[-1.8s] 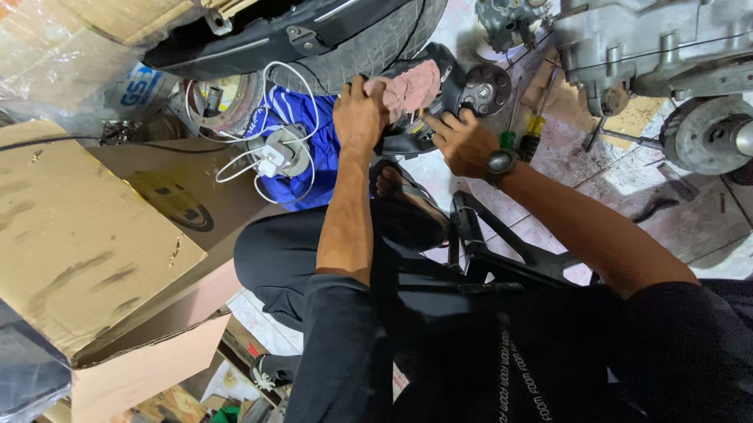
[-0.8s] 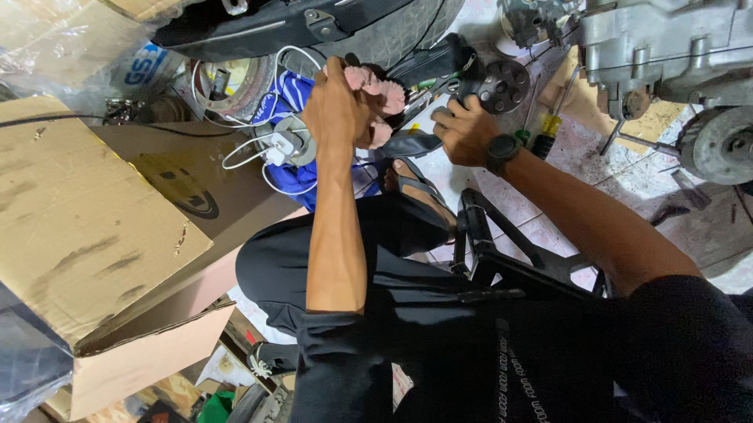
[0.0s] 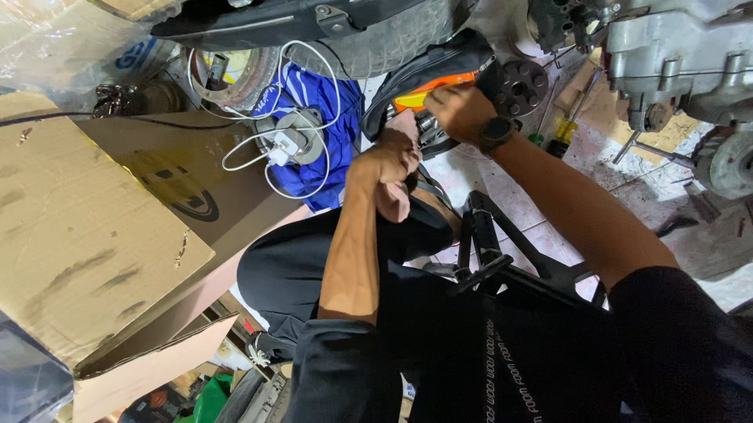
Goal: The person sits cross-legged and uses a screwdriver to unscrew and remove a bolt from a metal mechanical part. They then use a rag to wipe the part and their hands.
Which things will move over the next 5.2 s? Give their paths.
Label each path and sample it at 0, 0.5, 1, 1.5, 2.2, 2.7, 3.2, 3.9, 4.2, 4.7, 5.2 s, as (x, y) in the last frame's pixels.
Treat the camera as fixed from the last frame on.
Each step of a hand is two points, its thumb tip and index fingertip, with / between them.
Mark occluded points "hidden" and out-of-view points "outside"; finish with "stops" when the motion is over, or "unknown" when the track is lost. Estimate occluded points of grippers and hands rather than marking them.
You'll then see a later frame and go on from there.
pink rag: (399, 159) (390, 161) (384, 126) (442, 114) (521, 231) (521, 231) (521, 231) (472, 125) (613, 43) outside outside
cylindrical metal puller with bolt: hidden hidden (416, 112) (532, 110) (634, 214) (640, 206) (522, 137) (407, 117) (434, 109) (444, 100) (523, 126)
black tool bag: (426, 92) (429, 93) (436, 94) (457, 117) stops
orange and yellow packet: (433, 89) (453, 97) stops
left hand: (390, 169)/(407, 161) (388, 149)/(387, 140) (379, 114)/(366, 98) (471, 124)/(447, 104) (656, 216)/(636, 188) (616, 192)/(618, 191) (496, 128)/(500, 128) (387, 120)/(398, 122) (408, 106)/(419, 124) (418, 97)/(432, 114) (497, 109)/(492, 142)
right hand: (427, 105)/(428, 101) (415, 133)/(417, 134) (416, 107)/(412, 107) (566, 97)/(553, 87) (718, 209)/(653, 203) (703, 240)/(684, 211) (641, 101)/(533, 109) (485, 89)/(483, 82) outside outside (659, 80)/(574, 121)

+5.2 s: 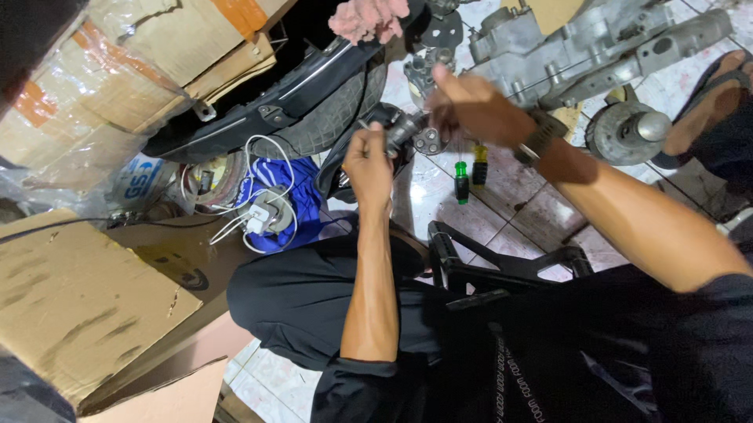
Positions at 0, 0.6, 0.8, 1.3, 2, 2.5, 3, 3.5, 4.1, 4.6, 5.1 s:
cylindrical metal puller with bolt: (398, 132) (467, 158) (466, 161) (458, 165) (466, 156) (463, 159) (467, 160) stops
left hand: (375, 126)/(381, 149) (448, 152)/(450, 159) (449, 147)/(453, 156) (432, 147)/(459, 159) (440, 146)/(445, 152) (444, 145)/(449, 153) stops
right hand: (439, 70)/(427, 118) (485, 170)/(483, 141) (484, 171)/(483, 141) (487, 154)/(481, 145) (490, 156)/(482, 144) (494, 145)/(487, 159) (483, 168)/(481, 143) (485, 172)/(482, 152) (483, 163)/(483, 151) (495, 153)/(486, 155) (487, 174)/(485, 142)

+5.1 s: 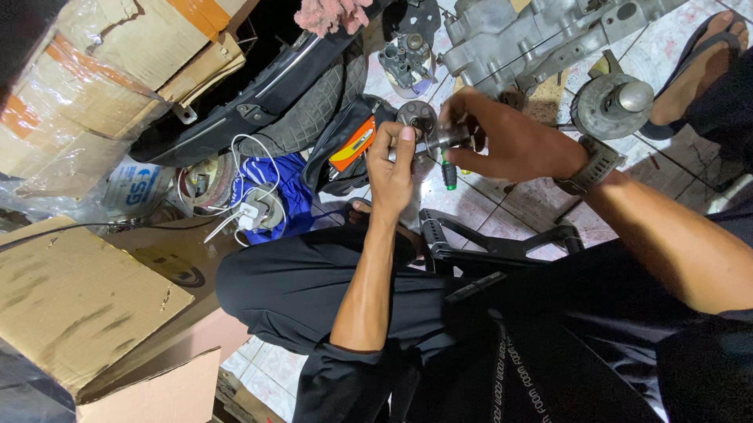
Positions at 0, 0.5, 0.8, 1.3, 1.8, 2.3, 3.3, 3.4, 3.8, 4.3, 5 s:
right hand: (447, 152)/(445, 121) (447, 141)/(444, 125) (448, 138)/(444, 130) (446, 148)/(446, 124) (452, 150)/(449, 120) (452, 126)/(454, 129) (453, 132)/(457, 132) (454, 144)/(458, 127) (452, 139)/(454, 130) (453, 143)/(457, 126) (449, 139)/(450, 128)

